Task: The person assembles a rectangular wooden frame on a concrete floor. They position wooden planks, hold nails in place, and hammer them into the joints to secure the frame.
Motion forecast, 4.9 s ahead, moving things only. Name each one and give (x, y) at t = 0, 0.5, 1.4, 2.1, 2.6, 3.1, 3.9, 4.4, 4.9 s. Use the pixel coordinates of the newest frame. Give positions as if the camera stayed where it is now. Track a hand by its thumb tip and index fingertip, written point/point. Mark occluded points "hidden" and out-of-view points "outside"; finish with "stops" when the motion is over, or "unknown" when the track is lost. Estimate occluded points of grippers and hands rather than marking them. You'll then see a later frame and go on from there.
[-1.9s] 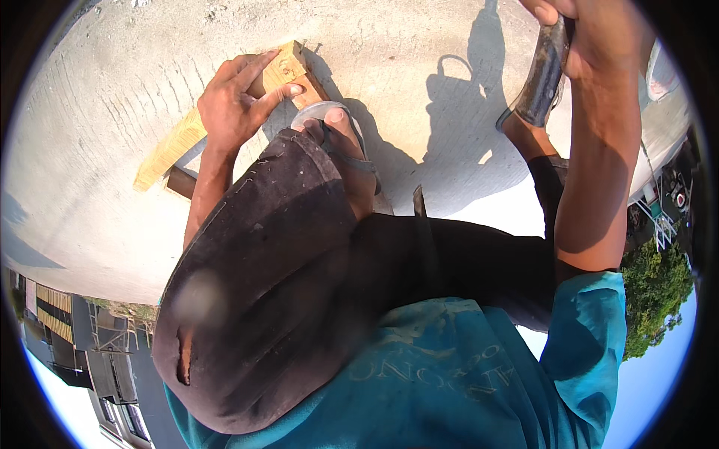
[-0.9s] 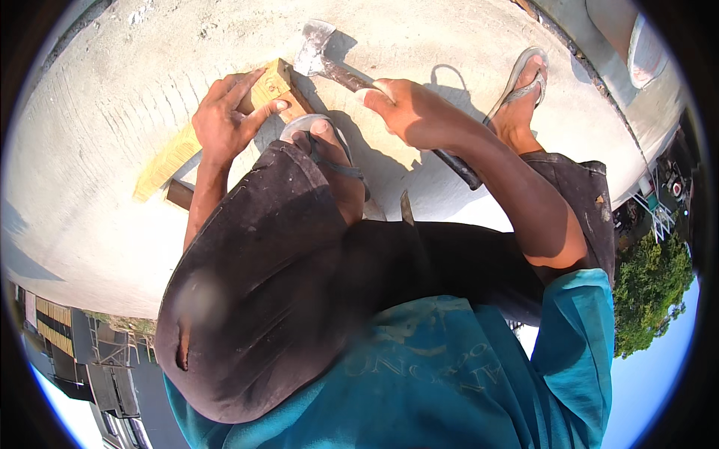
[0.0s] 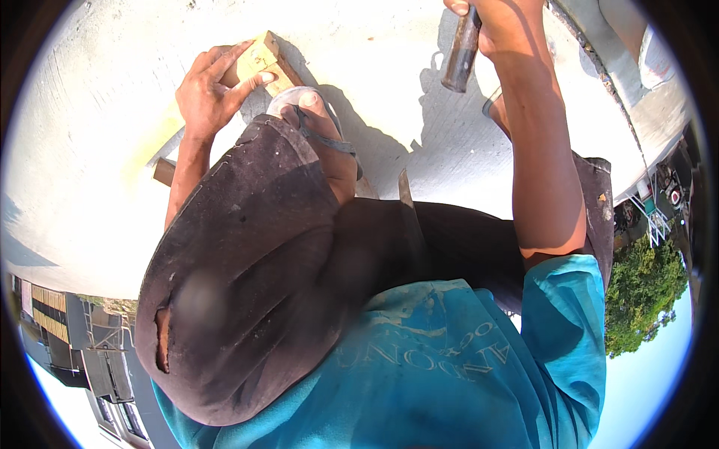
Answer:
hatchet with metal handle: (466, 34) (367, 35) (439, 57) (357, 35) outside outside stops
rectangular wooden frame: (182, 114) (181, 114) (184, 119) (186, 122) (179, 130) (246, 154) (202, 122) (262, 107) (295, 115)
left hand: (269, 78)/(248, 43) (271, 77)/(252, 41) (267, 83)/(247, 50) (272, 78)/(250, 45) (284, 85)/(256, 72) (382, 99)/(351, 86) (318, 181)/(297, 176) (197, 211)/(186, 202) (321, 47)/(275, 46)
right hand: (380, 24)/(386, 37) (350, 45)/(365, 33) (390, 3)/(393, 15) (374, 59)/(387, 43) (411, 7)/outside (251, 18)/(229, 5) (232, 65)/(196, 54) (325, 137)/(326, 120) (250, 33)/outside

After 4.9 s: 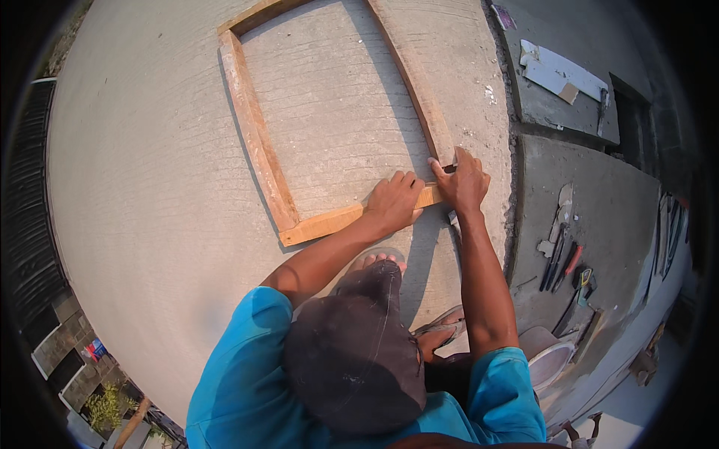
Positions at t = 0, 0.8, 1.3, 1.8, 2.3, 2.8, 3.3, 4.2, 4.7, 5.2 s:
rectangular wooden frame: (348, 202) (352, 204) (355, 211) (359, 211) (346, 208) (328, 212) (306, 223) (306, 223) (374, 192) (379, 161)
left hand: (417, 213)/(419, 182) (399, 221)/(401, 193) (261, 167)/(221, 170) (331, 234)/(327, 213) (293, 247)/(267, 217) (292, 229)/(281, 211) (260, 228)/(260, 211) (235, 143)/(219, 140) (279, 173)/(273, 172) (285, 171)/(285, 178)
right hand: (429, 165)/(456, 148) (427, 172)/(450, 161) (420, 187)/(454, 165) (421, 175)/(441, 159) (427, 173)/(420, 143) (406, 193)/(400, 180) (385, 254)/(363, 204) (372, 257)/(394, 226) (431, 213)/(459, 203) (445, 234)/(456, 210)

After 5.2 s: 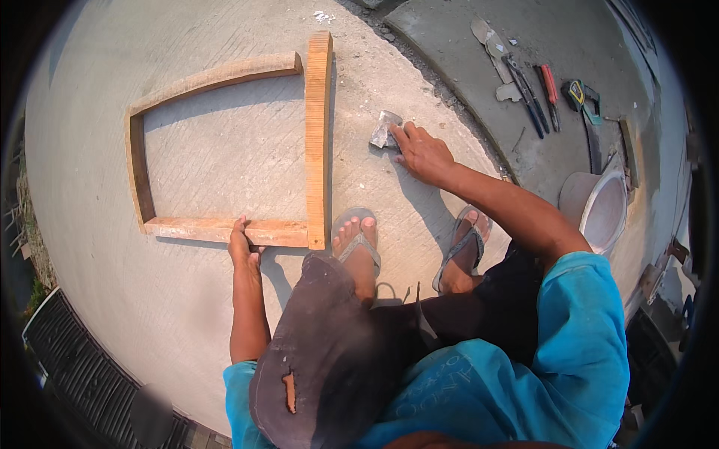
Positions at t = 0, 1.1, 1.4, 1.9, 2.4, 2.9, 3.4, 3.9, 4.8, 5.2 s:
hatchet with metal handle: (413, 155) (413, 155) (413, 155) (413, 155) (413, 155) (413, 155) (424, 157) (422, 156) (339, 35) (332, 50)
rectangular wooden frame: (303, 146) (307, 98) (307, 98) (307, 98) (307, 98) (307, 98) (307, 98) (307, 98) (322, 80) (315, 75)
small metal nails: hidden hidden hidden hidden (561, 135) (453, 60) (220, 30) (280, 25) hidden hidden
left hand: (236, 217)/(244, 221) (225, 136)/(219, 145) (282, 134)/(273, 137) (292, 168)/(284, 168) (418, 225)/(394, 208) (461, 38)/(446, 57) (245, 29)/(228, 43) (300, 52)/(285, 22) (289, 42)/(295, 14) (289, 40)/(288, 14)
right hand: (392, 159)/(385, 131) (563, 202)/(559, 197) (556, 194)/(557, 194) (568, 196)/(567, 195) (562, 152)/(562, 135) (456, 70)/(471, 39) (443, 163)/(439, 146) (434, 169)/(430, 155) (333, 32)/(341, 38) (323, 52)/(338, 56)

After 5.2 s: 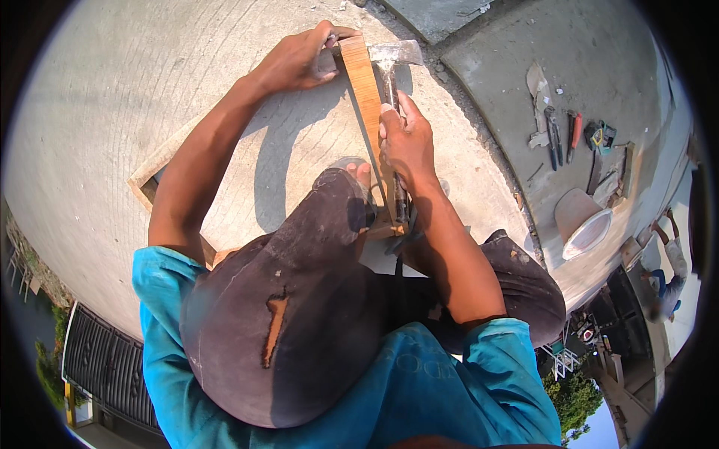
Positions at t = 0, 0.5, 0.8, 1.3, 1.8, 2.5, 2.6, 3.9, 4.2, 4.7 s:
hatchet with metal handle: (391, 95) (386, 97) (385, 99) (387, 96) (381, 94) (377, 92) (392, 89) (383, 93) (385, 92) (376, 77)
left hand: (334, 71)/(332, 39) (342, 92)/(334, 42) (331, 81)/(330, 46) (323, 75)/(317, 49) (330, 76)/(315, 48) (349, 83)/(322, 40) (349, 79)/(327, 35) (342, 82)/(329, 45) (341, 82)/(329, 44) (330, 60)/(321, 45)
right hand: (387, 109)/(394, 97) (381, 116)/(387, 100) (380, 116)/(385, 100) (386, 109)/(392, 97) (379, 108)/(386, 88) (375, 103)/(382, 72) (378, 100)/(387, 70) (386, 83)/(382, 98) (380, 85)/(383, 93) (352, 104)/(379, 90)

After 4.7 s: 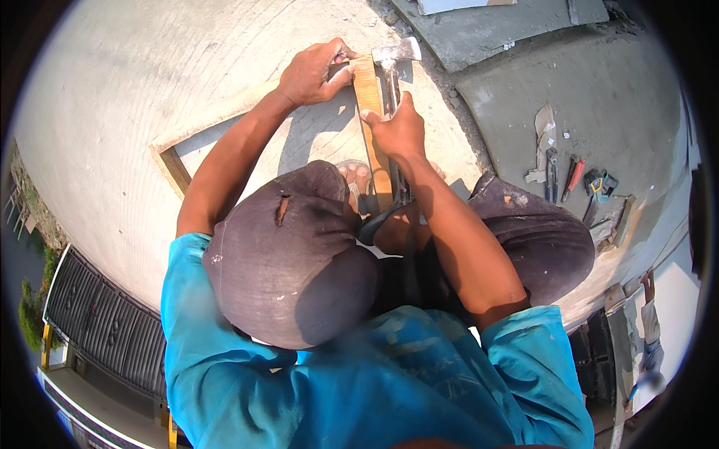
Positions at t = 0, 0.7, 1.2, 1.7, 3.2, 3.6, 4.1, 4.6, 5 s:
hatchet with metal handle: (393, 92) (395, 87) (400, 93) (416, 116) (386, 120) stops
left hand: (353, 72)/(347, 56) (351, 97)/(349, 56) (347, 86)/(341, 60) (351, 84)/(342, 61) (354, 93)/(349, 49) (339, 96)/(345, 59) (340, 86)/(344, 54) (342, 83)/(342, 54) (361, 42)/(359, 60)
right hand: (365, 115)/(393, 105) (363, 116)/(394, 102) (366, 116)/(396, 103) (397, 114)/(394, 127) (378, 117)/(387, 131) (384, 113)/(392, 133) (389, 111)/(390, 130) (383, 116)/(390, 131) (381, 118)/(390, 132)

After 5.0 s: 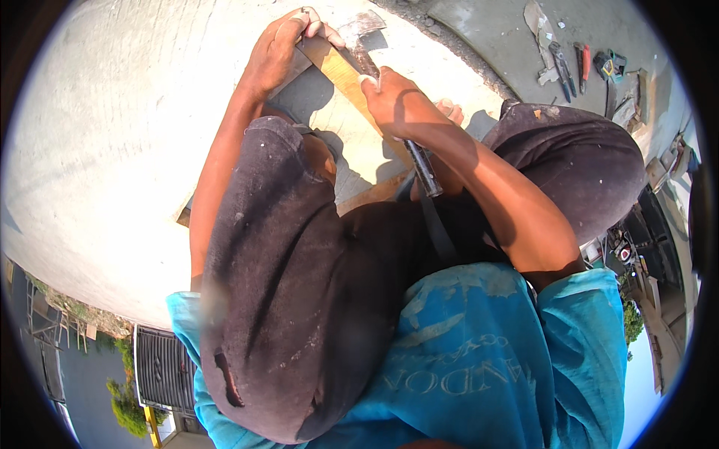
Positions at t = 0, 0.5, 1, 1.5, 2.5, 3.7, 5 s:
hatchet with metal handle: (373, 74) (370, 21) (366, 28) (368, 43) (364, 57) (406, 75) (382, 90)
small metal nails: hidden (325, 17) (322, 1) (326, 12) (319, 28) (330, 27) (329, 38)
left hand: (299, 14)/(308, 33) (317, 18)/(332, 33) (307, 12)/(325, 11) (324, 18)/(314, 21) (312, 19)/(292, 16) (321, 29)/(313, 21) (326, 38)/(322, 27)
right hand: (364, 81)/(381, 89) (335, 15)/(355, 13) outside (351, 18)/(355, 21) (336, 60)/(343, 56) (392, 87)/(403, 67) (374, 84)/(396, 72)

